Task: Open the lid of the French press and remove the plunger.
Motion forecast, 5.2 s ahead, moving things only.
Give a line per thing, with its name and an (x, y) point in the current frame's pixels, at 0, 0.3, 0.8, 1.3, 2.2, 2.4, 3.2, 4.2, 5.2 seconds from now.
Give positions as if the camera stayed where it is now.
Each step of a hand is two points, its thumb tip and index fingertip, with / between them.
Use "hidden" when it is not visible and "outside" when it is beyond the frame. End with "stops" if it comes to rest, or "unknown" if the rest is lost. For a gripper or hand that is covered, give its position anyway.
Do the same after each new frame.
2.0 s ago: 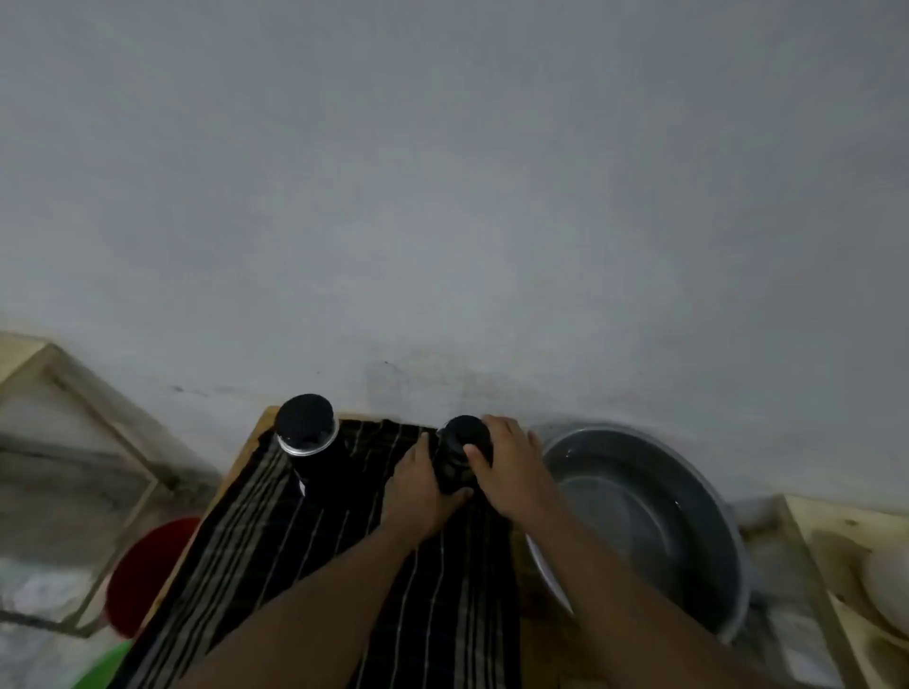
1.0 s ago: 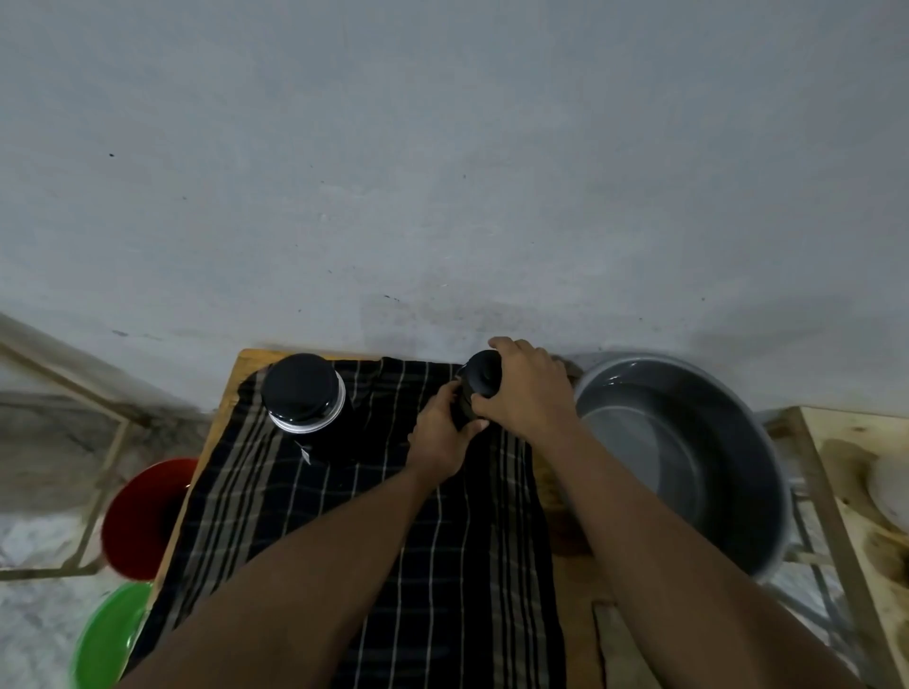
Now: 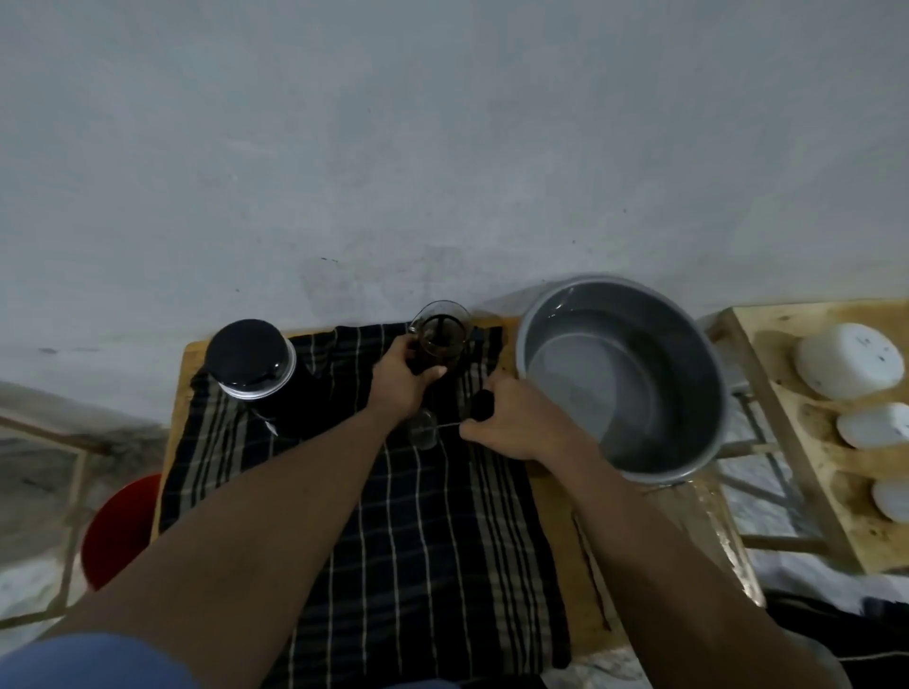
glass French press body with black frame: (442, 345) (442, 345) (442, 345) (442, 343) (616, 307) (625, 336) (589, 384) (619, 380) (609, 368)
metal plunger with black lid: (460, 420) (441, 424) stops
left hand: (443, 368)/(420, 341) (440, 370)/(417, 345) (442, 371)/(417, 344) (449, 373)/(429, 342) (606, 351)/(581, 280) (605, 379)/(583, 303) (560, 394)/(564, 354) (608, 401)/(584, 378) (585, 344)/(567, 369)
right hand: (457, 426)/(479, 399) (457, 431)/(468, 394) (467, 432)/(467, 394) (461, 375)/(486, 328) (646, 325)/(642, 322) (645, 357)/(634, 359) (627, 356)/(613, 359) (630, 353)/(628, 358) (629, 331)/(625, 350)

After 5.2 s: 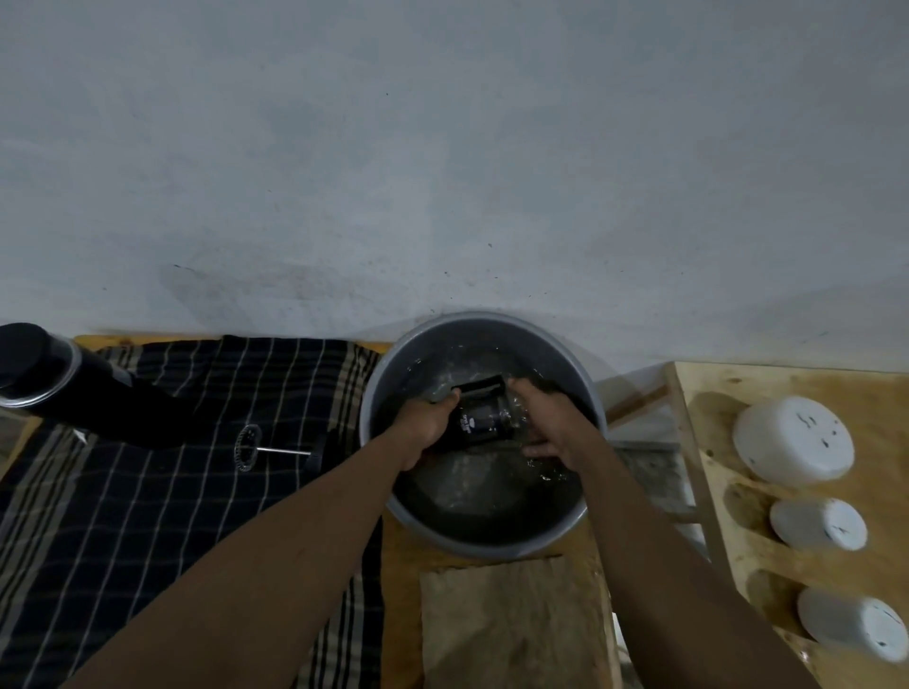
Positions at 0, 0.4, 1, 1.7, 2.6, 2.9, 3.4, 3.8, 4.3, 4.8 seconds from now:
glass French press body with black frame: (480, 416) (469, 418) (475, 405) (492, 418) (495, 391) (501, 385) (504, 386) (350, 312) (277, 361) (281, 372)
left hand: (462, 386)/(452, 409) (453, 373)/(463, 413) (477, 398)/(458, 381) (489, 457)/(451, 403) (499, 433)/(485, 384) (498, 414)/(479, 373) (502, 413)/(483, 379) (354, 340)/(322, 290) (277, 380)/(255, 347) (275, 405)/(250, 365)
right hand: (510, 377)/(516, 397) (493, 368)/(497, 373) (509, 385)/(494, 398) (518, 389)/(515, 405) (519, 397)/(500, 401) (539, 376)/(509, 388) (550, 360)/(521, 388) (405, 277)/(381, 310) (311, 345)/(295, 348) (313, 375)/(320, 373)

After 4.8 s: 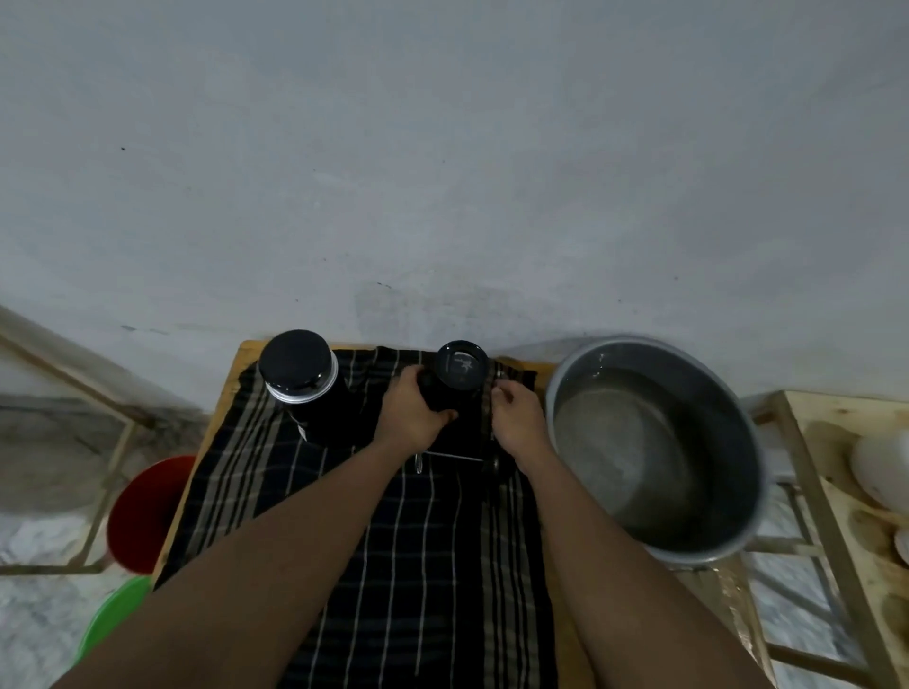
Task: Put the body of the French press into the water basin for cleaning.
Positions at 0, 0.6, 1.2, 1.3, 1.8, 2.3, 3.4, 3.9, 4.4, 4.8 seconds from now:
metal plunger with black lid: (462, 457) (469, 447) (648, 436) (638, 446) (632, 444) (629, 436) (634, 448) (627, 445) stops
left hand: (454, 414)/(425, 376) (439, 438)/(422, 446) (622, 423)/(609, 433) (620, 437)/(592, 423) (632, 460)/(613, 444) (626, 441)/(615, 425) (652, 480)/(621, 457) (620, 450)/(616, 436) (606, 433)/(625, 433) (624, 428)/(626, 426)
right hand: (491, 388)/(487, 386) (495, 439)/(505, 435) (673, 435)/(671, 435) (664, 442)/(661, 444) (655, 445)/(640, 437) (640, 438)/(642, 442) (662, 442)/(656, 435) (634, 440)/(630, 440) (647, 428)/(632, 434) (652, 439)/(639, 441)

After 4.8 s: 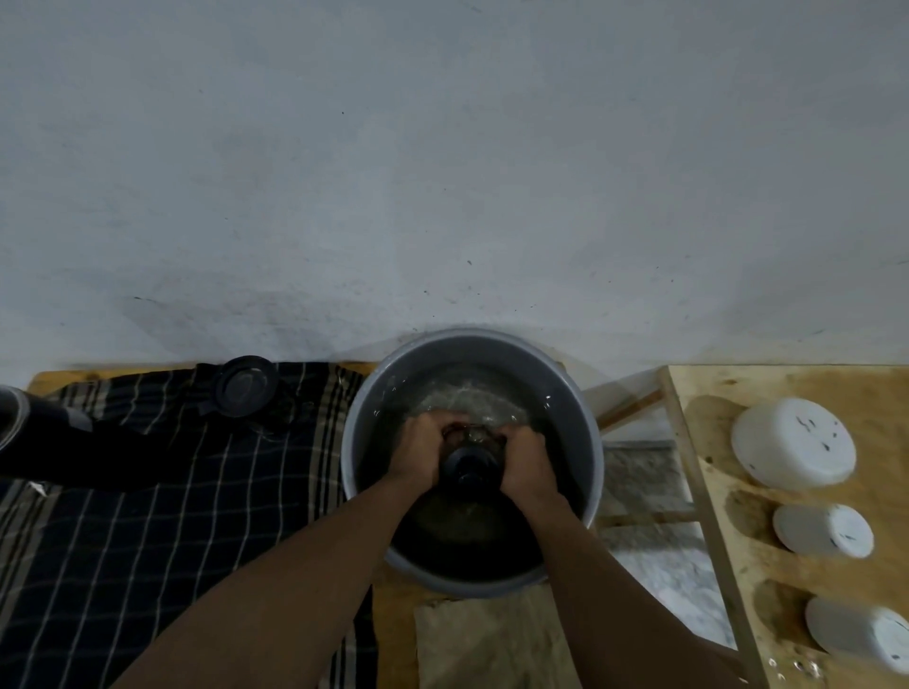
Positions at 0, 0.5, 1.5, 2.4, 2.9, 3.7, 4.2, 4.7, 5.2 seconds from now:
metal plunger with black lid: (472, 456) (476, 457) (473, 445) (466, 410) (461, 407) (471, 414) (400, 407) (236, 473) (246, 485)
left hand: (465, 432)/(471, 428) (466, 437)/(468, 439) (456, 435)/(457, 436) (472, 411)/(428, 371) (470, 410)/(436, 362) (465, 407)/(427, 362) (369, 386)/(335, 371) (177, 465)/(166, 455) (225, 502)/(208, 471)
right hand: (499, 440)/(491, 442) (491, 443)/(487, 443) (461, 432)/(444, 439) (500, 432)/(491, 440) (493, 427)/(484, 429) (501, 432)/(496, 426) (457, 396)/(458, 398) (284, 451)/(291, 445) (301, 481)/(304, 463)

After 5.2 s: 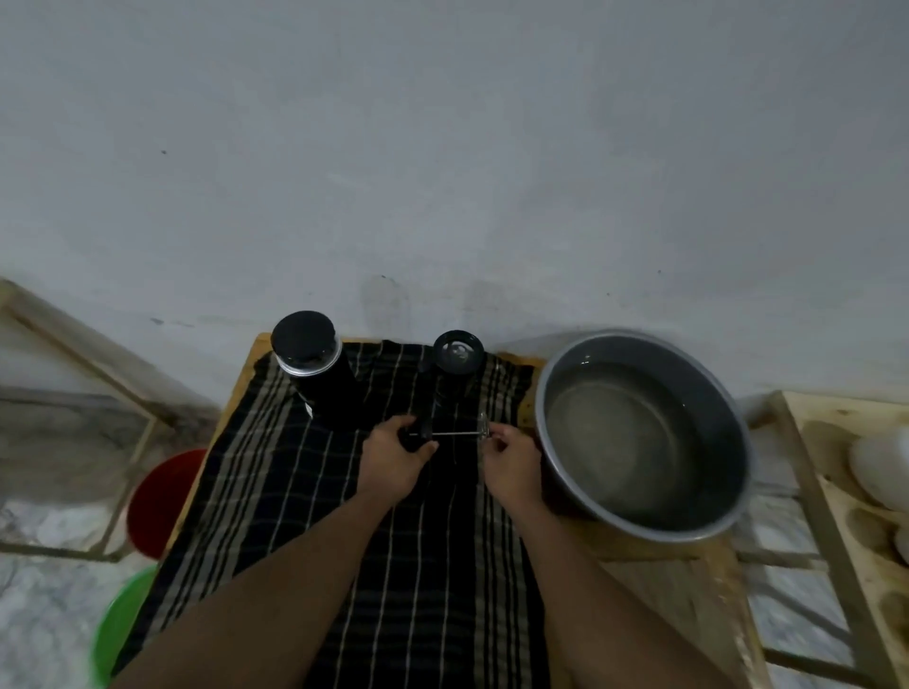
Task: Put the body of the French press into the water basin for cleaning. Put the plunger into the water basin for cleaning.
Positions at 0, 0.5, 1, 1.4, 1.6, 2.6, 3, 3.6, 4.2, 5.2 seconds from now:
metal plunger with black lid: (446, 433) (445, 432) (441, 438) (443, 439) (445, 437) (447, 454) (447, 449) (464, 434) (466, 426) (447, 469)
beige wiping cloth: (658, 611) (658, 611) (658, 611) (654, 616) (602, 552) (474, 422) (472, 419) (480, 445) (475, 442) (490, 411)
left hand: (436, 442)/(415, 419) (435, 446)/(413, 418) (441, 451)/(411, 426) (444, 451)/(413, 425) (444, 449)/(414, 414) (450, 484)/(433, 442) (458, 450)/(457, 444) (465, 444)/(469, 444) (472, 433)/(474, 412) (440, 482)/(443, 472)
right hand: (492, 436)/(487, 424) (485, 443)/(489, 430) (583, 571)/(601, 551) (612, 595)/(627, 588) (600, 543)/(599, 552) (489, 444)/(484, 426) (483, 441)/(482, 428) (489, 409)/(474, 421) (489, 407)/(473, 403) (503, 399)/(509, 387)

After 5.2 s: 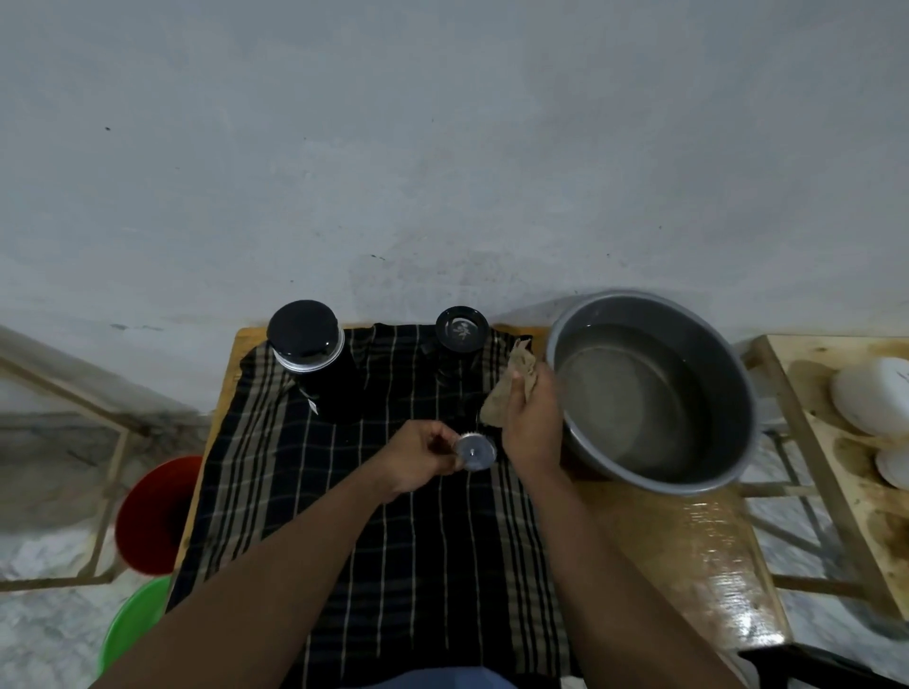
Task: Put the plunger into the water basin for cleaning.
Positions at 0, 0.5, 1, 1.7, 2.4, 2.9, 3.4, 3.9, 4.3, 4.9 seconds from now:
glass French press body with black frame: (460, 342) (460, 342) (460, 342) (460, 342) (460, 342) (460, 342) (460, 342) (460, 342) (468, 339) (457, 376)
metal plunger with black lid: (464, 449) (465, 442) (472, 433) (488, 423) (478, 419) (480, 394) (466, 417) (478, 415) (465, 463) (465, 463)
beige wiping cloth: (508, 386) (490, 404) (498, 418) (511, 458) (512, 423) (511, 415) (494, 422) (502, 411) (500, 391) (479, 342)
left hand: (459, 463)/(460, 452) (443, 431)/(437, 414) (475, 404)/(478, 414) (481, 411)/(487, 408) (472, 378)/(499, 398) (463, 352)/(479, 354) (451, 376)/(464, 380) (494, 419)/(475, 406) (489, 350)/(470, 294) (444, 342)/(472, 368)
right hand: (516, 372)/(518, 359) (484, 407)/(488, 411) (490, 414)/(487, 396) (489, 406)/(492, 421) (534, 393)/(513, 398) (551, 377)/(519, 401) (511, 392)/(500, 428) (531, 371)/(515, 413) (534, 348)/(515, 388) (481, 335)/(481, 323)

